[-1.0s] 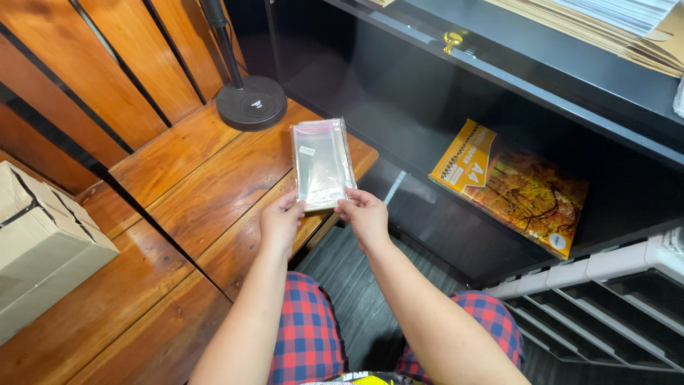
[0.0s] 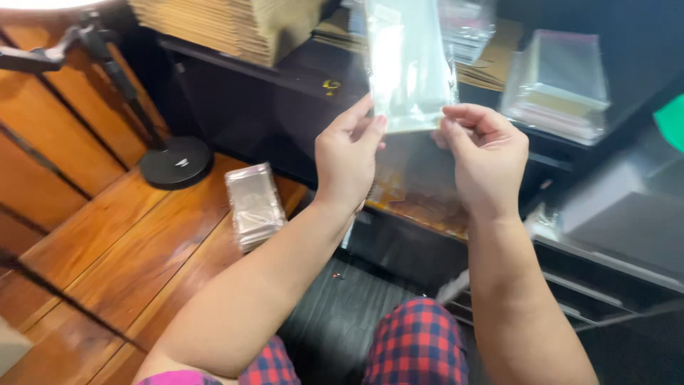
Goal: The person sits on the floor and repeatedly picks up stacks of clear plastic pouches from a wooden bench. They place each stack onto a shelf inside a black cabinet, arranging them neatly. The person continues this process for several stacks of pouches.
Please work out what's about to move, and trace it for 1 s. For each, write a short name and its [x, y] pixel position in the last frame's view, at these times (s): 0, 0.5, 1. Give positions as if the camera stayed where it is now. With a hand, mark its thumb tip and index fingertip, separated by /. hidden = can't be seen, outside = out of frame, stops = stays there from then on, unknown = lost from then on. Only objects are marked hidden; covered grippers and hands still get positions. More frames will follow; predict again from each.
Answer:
pack of clear plastic pouches: [408, 59] [575, 31] [587, 55]
left hand: [383, 117]/[371, 96] [529, 75]/[527, 54] [551, 69]/[545, 57]
right hand: [446, 120]/[449, 107] [596, 98]/[595, 79] [610, 100]/[609, 81]

